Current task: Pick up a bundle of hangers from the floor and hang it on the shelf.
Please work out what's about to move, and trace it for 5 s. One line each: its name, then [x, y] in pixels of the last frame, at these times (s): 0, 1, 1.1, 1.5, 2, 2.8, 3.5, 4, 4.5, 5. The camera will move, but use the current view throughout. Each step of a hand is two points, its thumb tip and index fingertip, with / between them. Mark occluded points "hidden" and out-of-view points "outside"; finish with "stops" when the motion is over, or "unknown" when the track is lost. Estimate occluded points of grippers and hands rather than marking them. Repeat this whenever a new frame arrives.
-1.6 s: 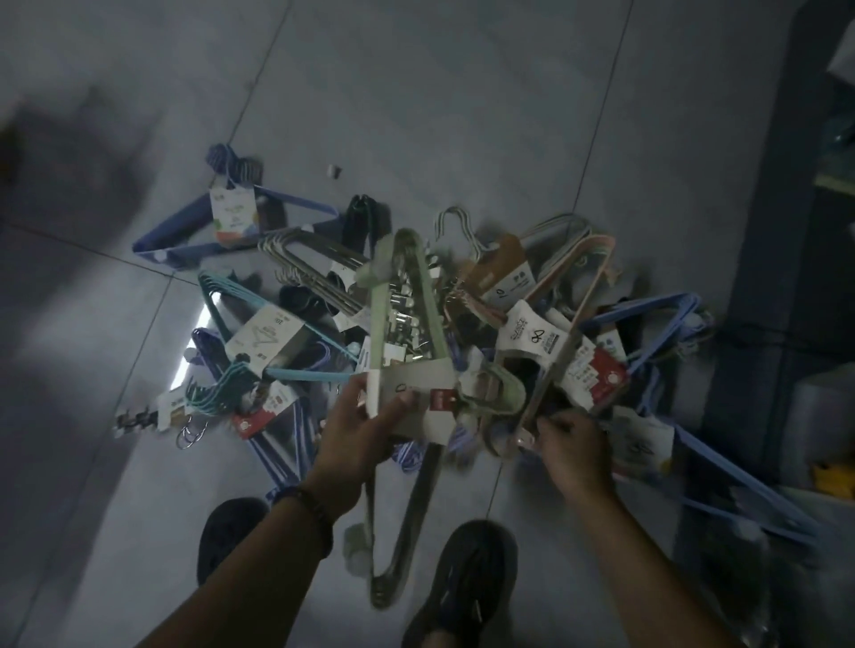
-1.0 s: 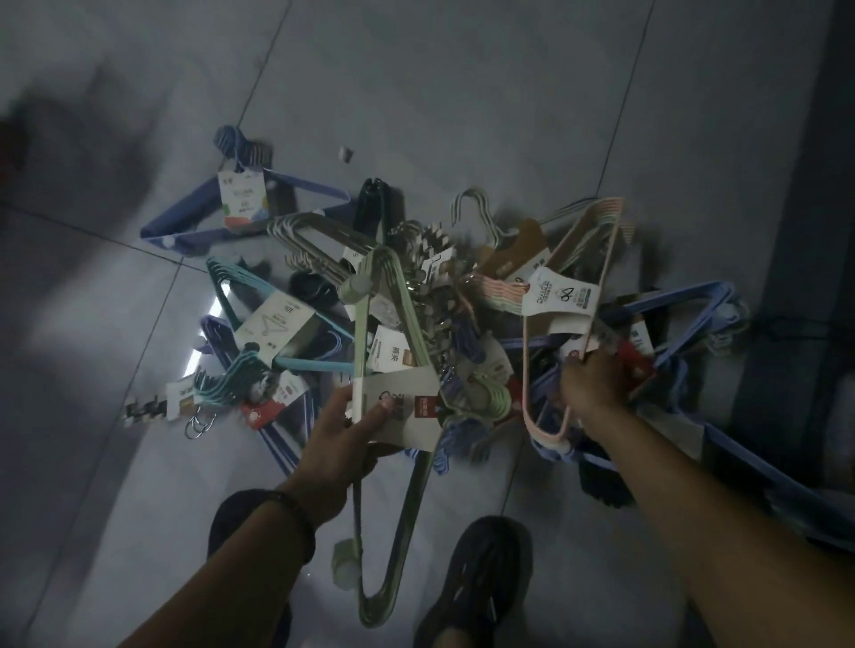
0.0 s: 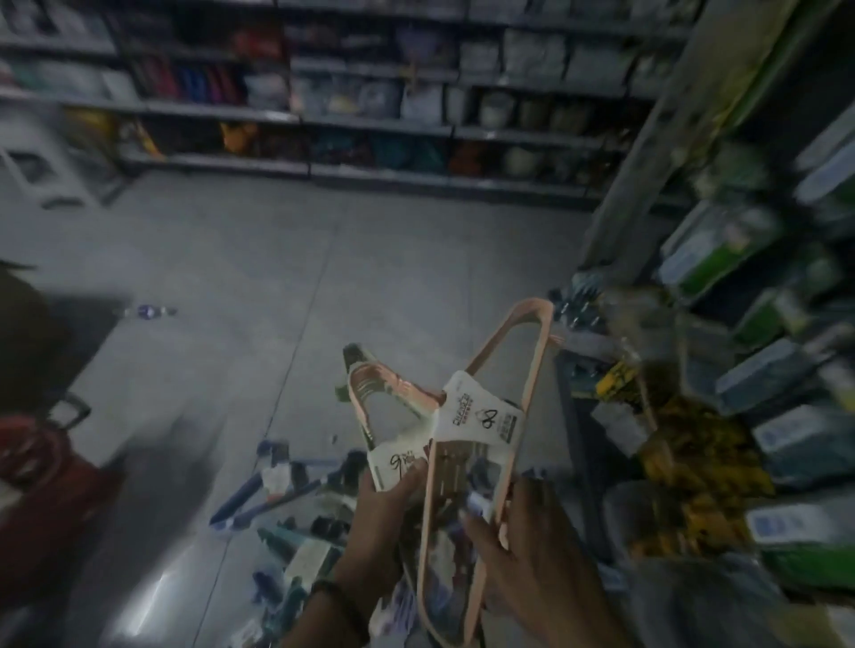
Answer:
green plastic hanger bundle: [398, 461] [621, 478] [697, 452] outside hidden hidden hidden hidden hidden hidden
pink and mint hanger bundle: [478, 428] hidden outside outside hidden hidden hidden hidden hidden hidden
left hand: [433, 465]/[427, 461] [536, 380]/[644, 441] [647, 286]/[715, 357] unknown

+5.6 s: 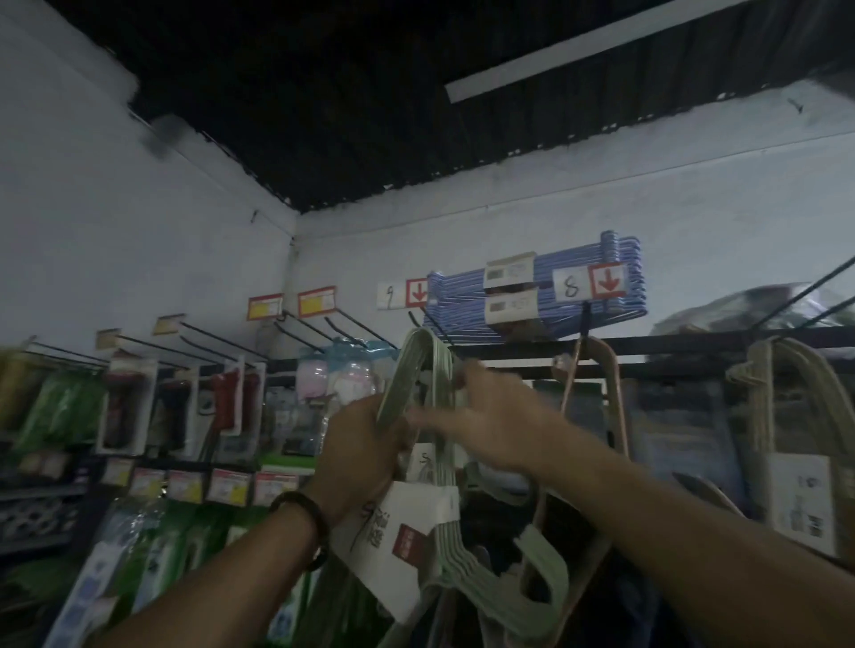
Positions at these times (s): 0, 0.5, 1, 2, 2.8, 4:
green plastic hanger bundle: [407, 528] [389, 479] [406, 458] [426, 475] hidden hidden
left hand: [403, 415]/[410, 432] [382, 427]/[368, 374] [432, 505]/[400, 394] [404, 584]/[397, 581] unknown
right hand: [407, 408]/[448, 383] [400, 391]/[409, 378] [419, 381]/[432, 358] [421, 433]/[440, 434] unknown

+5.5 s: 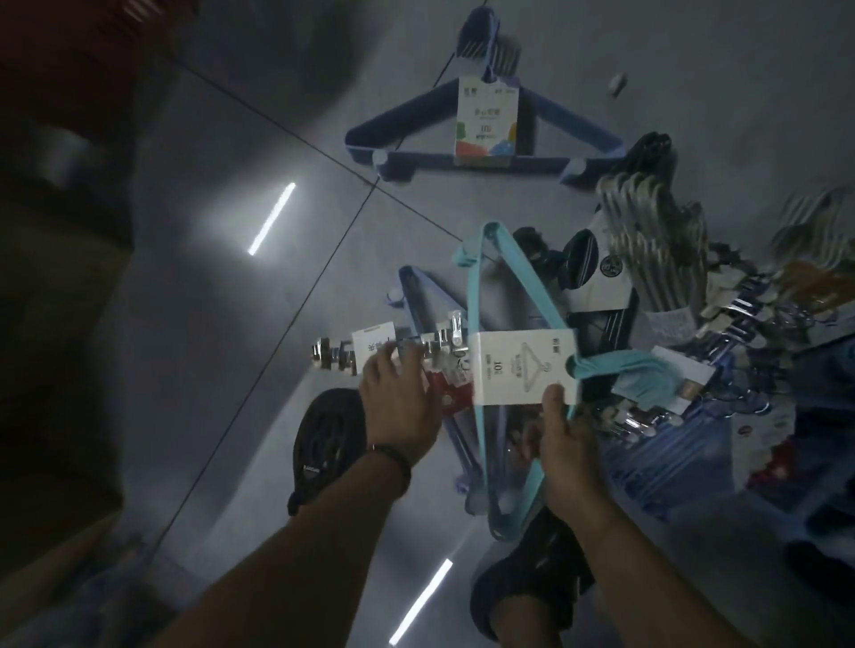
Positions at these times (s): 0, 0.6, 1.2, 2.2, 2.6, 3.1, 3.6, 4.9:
turquoise hanger bundle: [521, 367] [474, 368] [453, 370] hidden hidden hidden hidden hidden
blue hanger bundle with red-white label: [448, 385] [448, 385] [451, 428] hidden hidden hidden hidden hidden
metal clip hanger bundle: [381, 350] [353, 305] [326, 321] stops
left hand: [438, 382]/[426, 348] [366, 319]/[356, 306] [450, 366]/[450, 375] unknown
right hand: [551, 383]/[522, 404] [512, 382]/[489, 385] [495, 378]/[499, 409] unknown

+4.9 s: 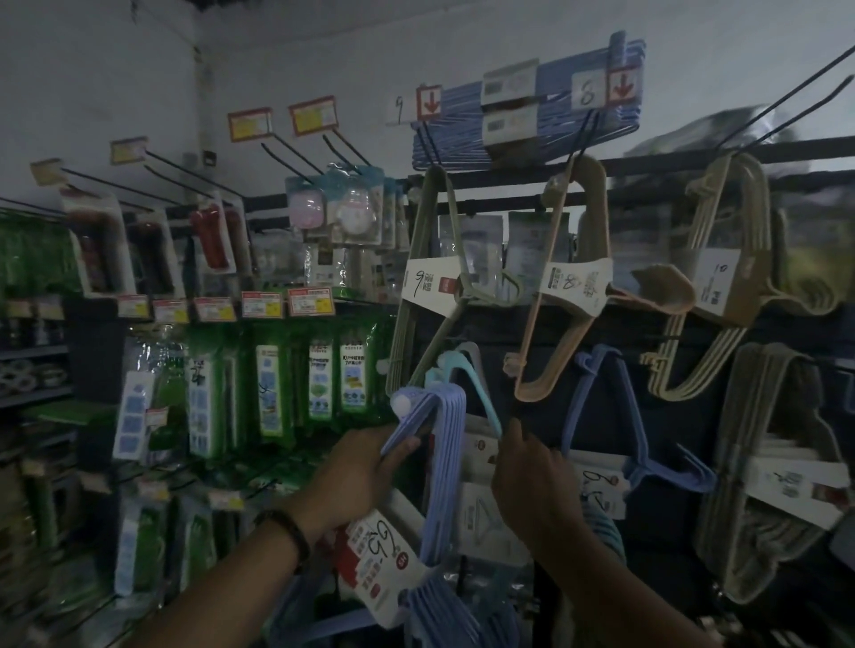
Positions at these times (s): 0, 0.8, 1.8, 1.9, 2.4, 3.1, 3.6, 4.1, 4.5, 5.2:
turquoise hanger bundle: [492, 514] [471, 468] [476, 472] [476, 472] [476, 472] [476, 472] hidden hidden hidden hidden
blue hanger bundle with red-white label: [394, 554] [411, 533] [667, 507] [667, 509] [620, 466] [630, 477] hidden hidden hidden hidden
left hand: [415, 436]/[419, 442] [409, 417]/[416, 444] [656, 484]/[637, 407] [644, 483]/[627, 411] [615, 476]/[596, 411] outside unknown
right hand: [499, 448]/[504, 432] [495, 424]/[501, 416] [682, 451]/[690, 428] [682, 456]/[692, 436] [625, 430]/[635, 407] outside outside outside outside outside

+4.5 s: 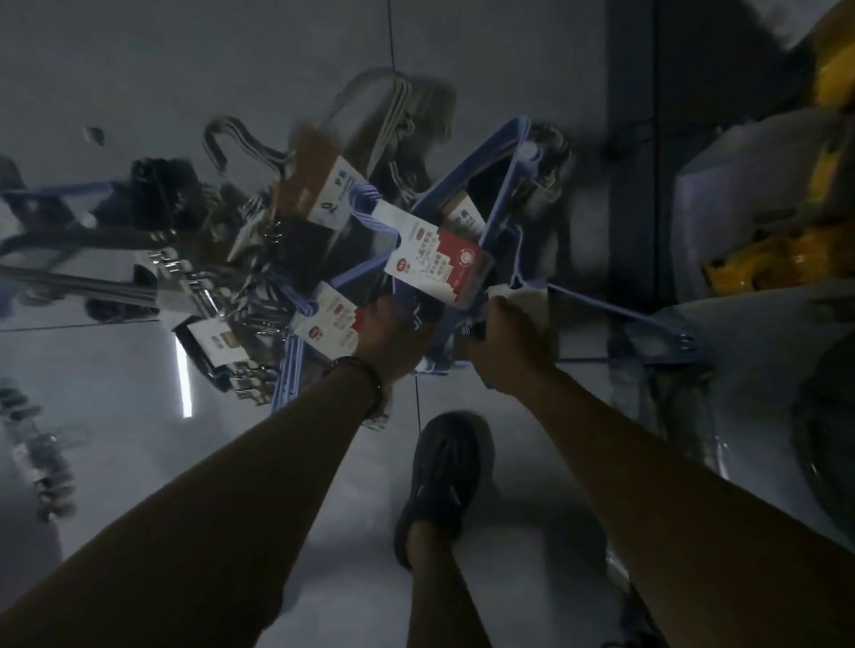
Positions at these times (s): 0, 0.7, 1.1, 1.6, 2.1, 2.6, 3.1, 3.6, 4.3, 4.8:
large blue hanger bundle with red-white labels: [448, 261] [401, 278] [329, 322] [335, 341] [279, 377] [263, 395] [130, 430] [131, 452] [157, 452] [146, 448]
metal clip hanger bundle: hidden hidden [240, 232] [240, 232] [240, 232] [240, 232] [240, 232] [240, 232] [212, 260] [196, 280]
left hand: [430, 326]/[404, 313] [383, 321]/[367, 321] [292, 377]/[279, 346] [312, 388]/[288, 364] [205, 397]/[181, 364] [182, 418]/[205, 414] [57, 418]/[66, 421] [128, 479]/[109, 493] [119, 462]/[108, 440] [93, 412]/[76, 402]
right hand: [468, 337]/[486, 318] [450, 298]/[487, 260] [356, 319]/[346, 241] [341, 328]/[335, 298] [289, 346]/[305, 341] [281, 357]/[290, 367] [158, 429]/[166, 427] [179, 365]/[216, 373] [247, 333]/[259, 317] [221, 362]/[220, 353]

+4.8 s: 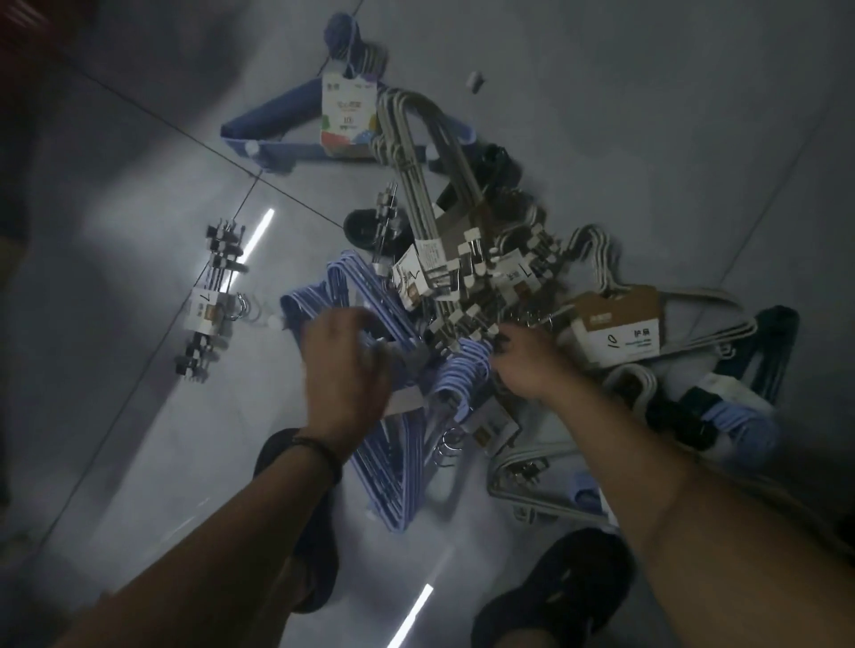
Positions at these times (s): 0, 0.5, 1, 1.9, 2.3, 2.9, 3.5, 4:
large blue hanger bundle with red-white labels: [385, 401] [376, 402] [374, 410] [368, 416] [370, 419] [352, 387] [354, 397] [369, 390]
metal clip hanger bundle: [513, 271] [513, 271] [509, 300] [487, 322] [485, 327] [587, 282] [613, 255] [613, 255]
left hand: [382, 342]/[372, 323] [484, 377]/[462, 349] [435, 334]/[432, 330] [415, 354]/[410, 370] [412, 327]/[404, 336] [542, 329]/[550, 331] [327, 378]/[319, 380] [356, 367]/[368, 368]
right hand: [490, 363]/[483, 350] [475, 393]/[472, 360] [449, 394]/[460, 389] [424, 412]/[461, 379] [439, 418]/[470, 390] [467, 388]/[474, 382] [456, 365]/[458, 355] [416, 388]/[450, 344]

